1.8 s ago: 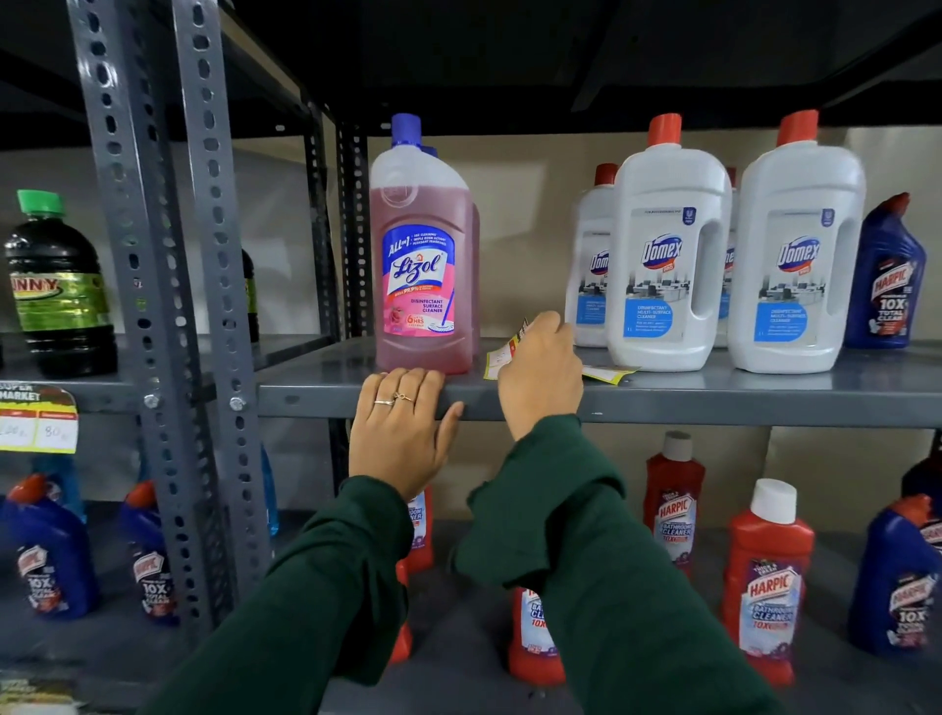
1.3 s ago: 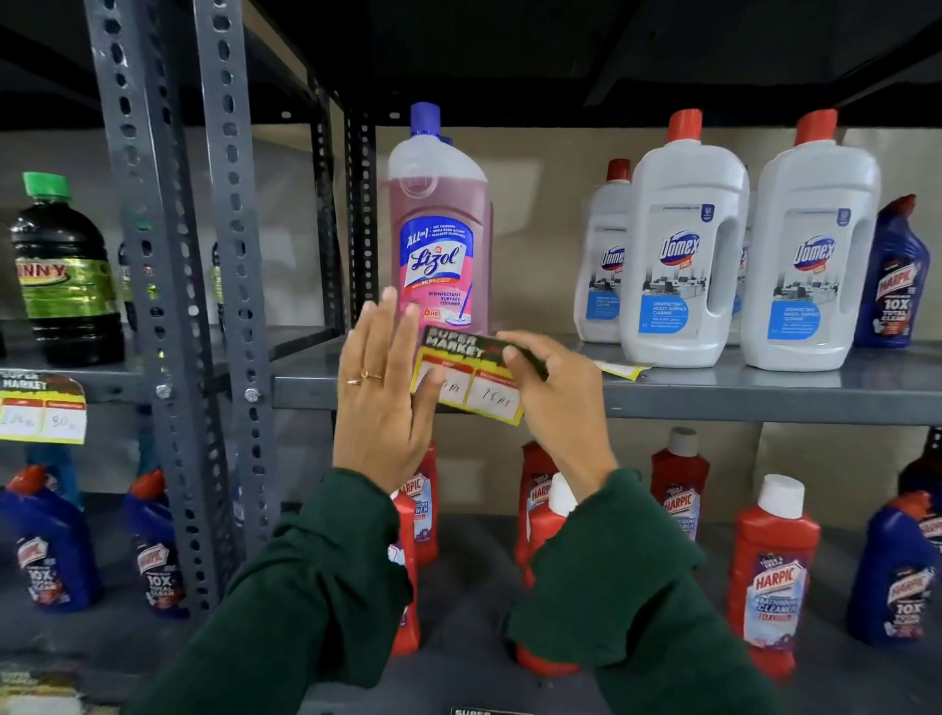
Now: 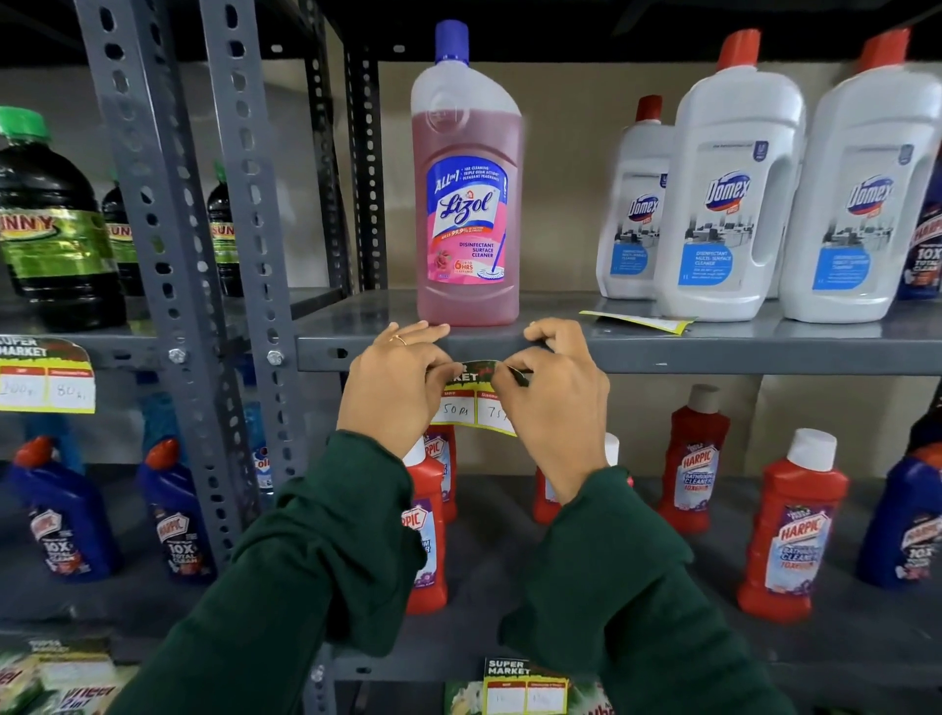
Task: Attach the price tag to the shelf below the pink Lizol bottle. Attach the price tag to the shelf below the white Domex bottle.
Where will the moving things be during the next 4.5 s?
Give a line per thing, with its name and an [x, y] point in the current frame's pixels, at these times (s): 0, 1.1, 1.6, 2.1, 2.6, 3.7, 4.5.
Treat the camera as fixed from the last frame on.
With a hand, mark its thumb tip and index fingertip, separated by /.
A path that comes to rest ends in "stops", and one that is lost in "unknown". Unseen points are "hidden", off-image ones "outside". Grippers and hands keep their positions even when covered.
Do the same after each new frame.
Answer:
yellow supermarket price tag (150/75): [474, 398] [475, 377] [474, 375] [499, 377] stops
yellow supermarket price tag (200/150): [639, 320] [639, 320] [639, 320] [639, 320] [604, 316] [809, 374] [805, 395]
left hand: [449, 368]/[447, 372] [454, 329]/[456, 335] [422, 329]/[439, 324] [508, 296]/[508, 277] [618, 345]/[590, 354] [849, 336]/[829, 349] [838, 344]/[816, 359]
right hand: [505, 364]/[510, 375] [496, 327]/[507, 335] [530, 343]/[521, 321] [660, 288]/[663, 290] [649, 307]/[647, 287] [904, 343]/[889, 345] [883, 354]/[893, 369]

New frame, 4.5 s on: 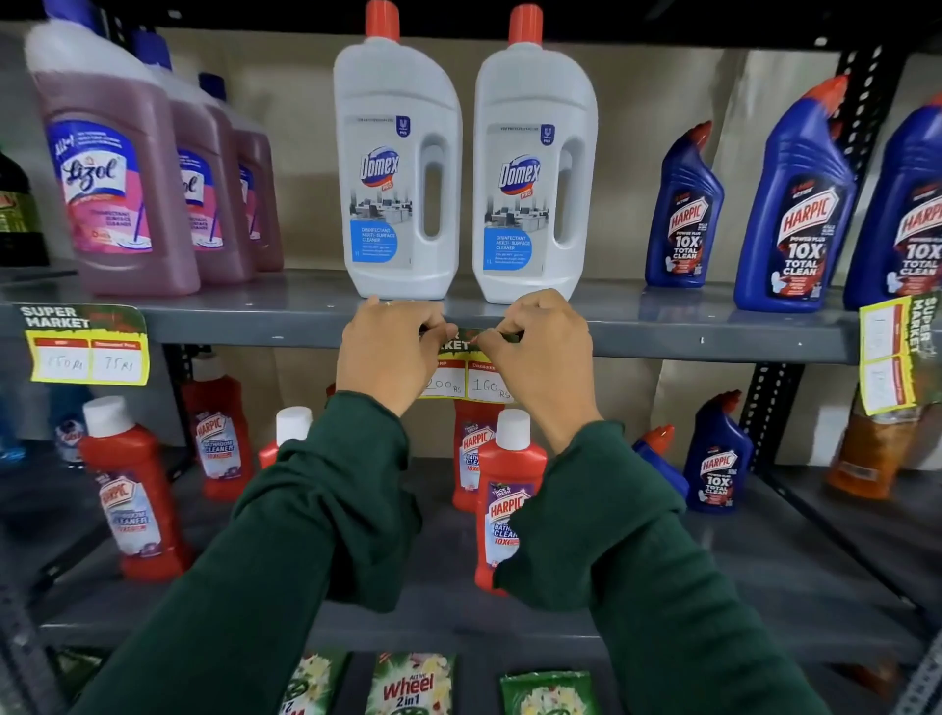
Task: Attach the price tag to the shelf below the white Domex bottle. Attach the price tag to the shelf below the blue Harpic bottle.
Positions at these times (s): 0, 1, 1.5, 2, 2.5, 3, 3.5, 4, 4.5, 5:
yellow supermarket price tag (200/150): [467, 373] [465, 357] [464, 356] [467, 355] [446, 355] stops
yellow supermarket price tag (120/100): [896, 354] [896, 354] [896, 354] [896, 354] [896, 354] [877, 348] [907, 384] [899, 395] [904, 388] [906, 370]
left hand: [450, 321]/[439, 336] [440, 302]/[443, 316] [415, 306]/[426, 310] [394, 306]/[419, 294] [705, 298]/[689, 289] [818, 338]/[770, 342] [888, 320]/[864, 291] [887, 360]/[871, 368] [885, 357]/[873, 364] [899, 331]/[876, 336]
right hand: [488, 332]/[503, 347] [469, 314]/[495, 319] [513, 321]/[503, 313] [520, 326]/[507, 303] [815, 311]/[842, 273] [909, 356]/[927, 349] [938, 361]/[924, 350] [931, 362]/[928, 361] [927, 353]/[934, 357] [933, 332]/[937, 332]

